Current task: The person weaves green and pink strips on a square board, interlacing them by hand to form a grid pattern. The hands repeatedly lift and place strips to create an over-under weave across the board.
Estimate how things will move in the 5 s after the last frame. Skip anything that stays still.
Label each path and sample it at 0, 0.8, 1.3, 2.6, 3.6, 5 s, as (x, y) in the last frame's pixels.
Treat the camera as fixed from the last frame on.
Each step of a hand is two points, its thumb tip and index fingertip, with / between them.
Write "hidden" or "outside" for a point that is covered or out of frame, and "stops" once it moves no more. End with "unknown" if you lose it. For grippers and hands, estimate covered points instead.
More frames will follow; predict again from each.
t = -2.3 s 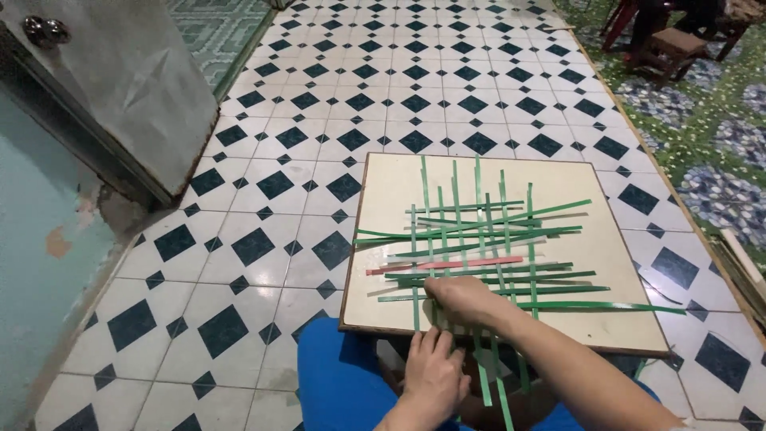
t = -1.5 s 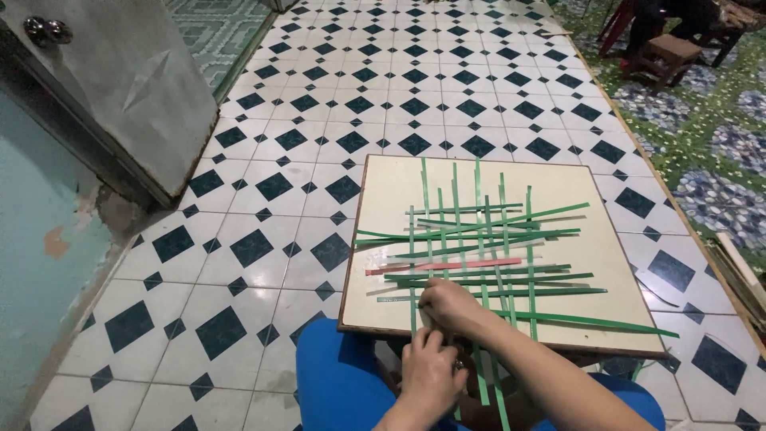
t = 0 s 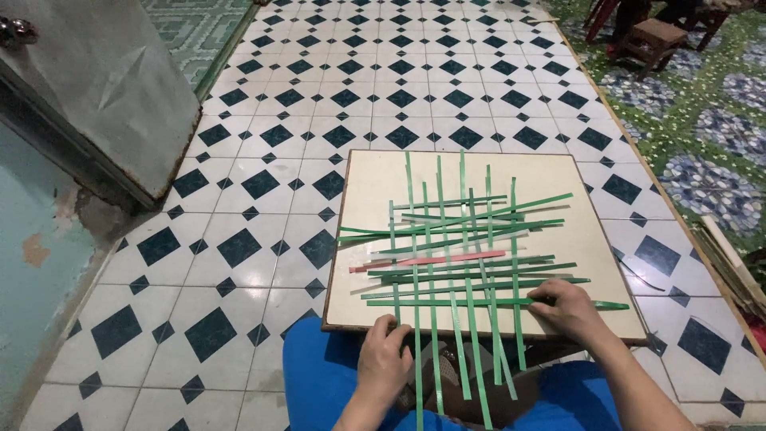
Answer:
wide green strip: (493, 302) (485, 295) (481, 288) (485, 275) stops
left hand: (405, 348)/(407, 327) (497, 389)/(526, 358) (492, 392)/(525, 362) (488, 355)/(498, 312) (490, 358)/(504, 314) (482, 357)/(496, 320)
right hand: (530, 306)/(529, 297) (542, 304)/(537, 294) (537, 304)/(534, 294) (506, 281)/(513, 280) (507, 293)/(504, 291) (442, 211)/(432, 215)

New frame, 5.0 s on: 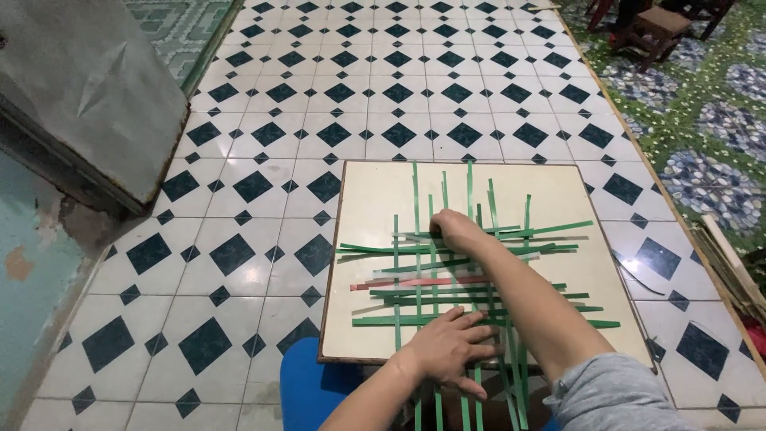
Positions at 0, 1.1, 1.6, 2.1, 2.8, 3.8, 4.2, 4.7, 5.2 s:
narrow green strip: (525, 269) (525, 269) (525, 269) (525, 269) (525, 269) (525, 269) (525, 269) (525, 269) (531, 292)
long green strip: (467, 243) (452, 246) stops
left hand: (485, 397)/(499, 351) (490, 392)/(504, 346) (489, 391)/(506, 340) (492, 394)/(507, 343) (490, 392)/(504, 343) (486, 388)/(503, 342) (491, 391)/(506, 342) (500, 399)/(507, 348) (495, 390)/(505, 341)
right hand: (442, 231)/(432, 235) (466, 254)/(462, 238) (538, 245)/(534, 235) (594, 302)/(590, 291) (587, 303)/(582, 300) (585, 301)/(581, 298) (597, 303)/(591, 296) (536, 323)/(533, 316) (496, 331)/(495, 320)

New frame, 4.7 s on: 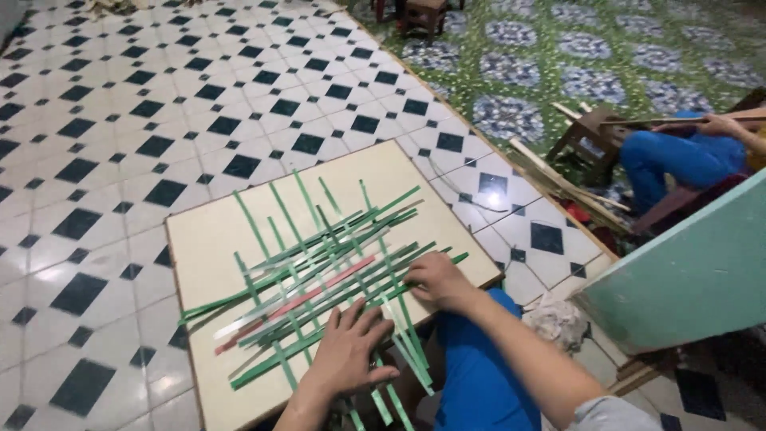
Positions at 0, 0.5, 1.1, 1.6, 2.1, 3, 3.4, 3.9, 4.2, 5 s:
left hand: (402, 372)/(394, 323) (400, 366)/(392, 317) (399, 366)/(390, 320) (395, 366)/(390, 322) (391, 375)/(392, 321) (391, 376)/(389, 328) (391, 376)/(382, 334) (387, 370)/(385, 335) (388, 369)/(386, 333) (399, 345)/(392, 302)
right hand: (409, 288)/(405, 282) (381, 313)/(378, 304) (389, 311)/(389, 295) (392, 321)/(396, 301) (396, 320)/(391, 299) (399, 322)/(390, 299) (399, 323)/(389, 302) (400, 327)/(384, 311) (394, 331)/(384, 308) (401, 316)/(408, 294)

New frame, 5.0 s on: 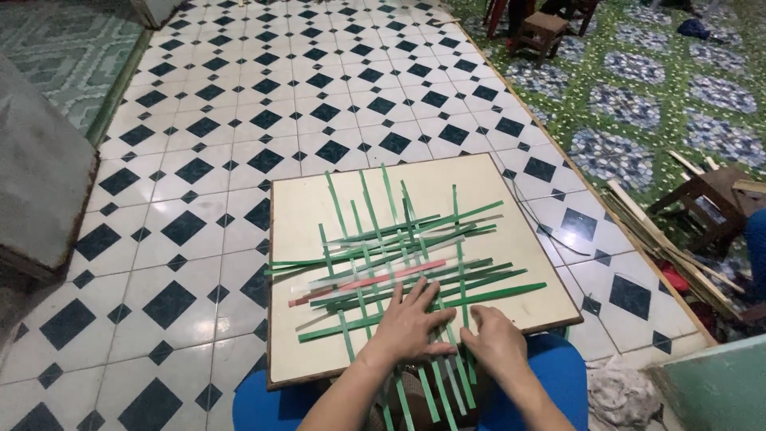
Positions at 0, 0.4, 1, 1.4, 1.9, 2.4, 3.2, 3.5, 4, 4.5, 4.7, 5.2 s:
narrow green strip: (462, 283) (456, 279) stops
left hand: (460, 352)/(459, 310) (457, 349)/(458, 310) (456, 351)/(457, 310) (458, 352)/(457, 314) (462, 325)/(441, 280) (462, 321)/(443, 277) (459, 318)/(453, 282) stops
right hand: (462, 327)/(472, 308) (474, 328)/(473, 322) (478, 331)/(478, 331) (475, 333)/(462, 313) (445, 251)/(444, 249) (429, 210)/(428, 215) (418, 208)/(421, 210) (449, 226)/(443, 229) (456, 254)/(453, 256) (446, 241)/(445, 241) stops

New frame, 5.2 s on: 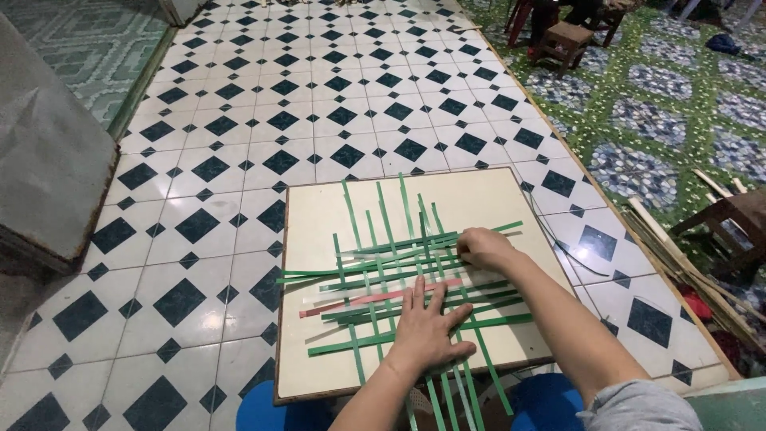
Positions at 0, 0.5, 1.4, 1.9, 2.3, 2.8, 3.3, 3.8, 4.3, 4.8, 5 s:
right hand: (460, 257)/(461, 257) (459, 259)/(456, 261) (382, 256)/(381, 257) (423, 246)/(422, 249) (441, 252)/(437, 246) (450, 251)/(444, 252) (438, 245)/(437, 248) (406, 251)/(406, 250) (409, 250)/(409, 254) (411, 234)/(407, 234) (457, 222)/(449, 229)

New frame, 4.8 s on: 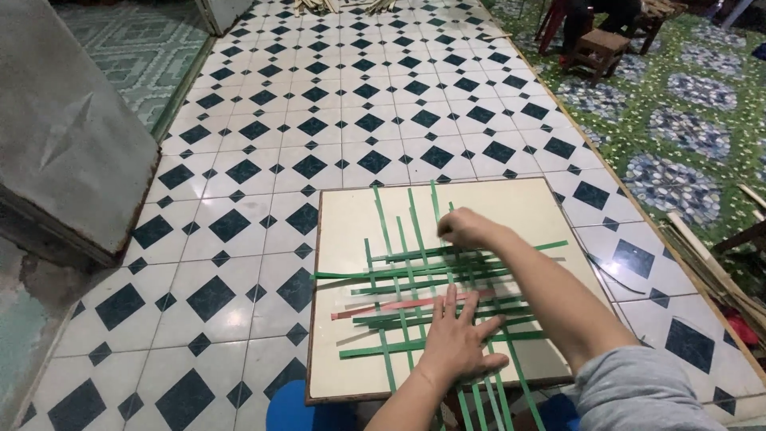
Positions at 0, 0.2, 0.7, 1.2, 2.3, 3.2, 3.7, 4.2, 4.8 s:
right hand: (442, 241)/(438, 242) (490, 231)/(481, 238) (495, 245)/(488, 247) (494, 248)/(489, 243) (494, 283)/(499, 286) (487, 293)/(485, 292) (483, 303)/(490, 299) (493, 295)/(495, 295) (501, 290)/(499, 289)

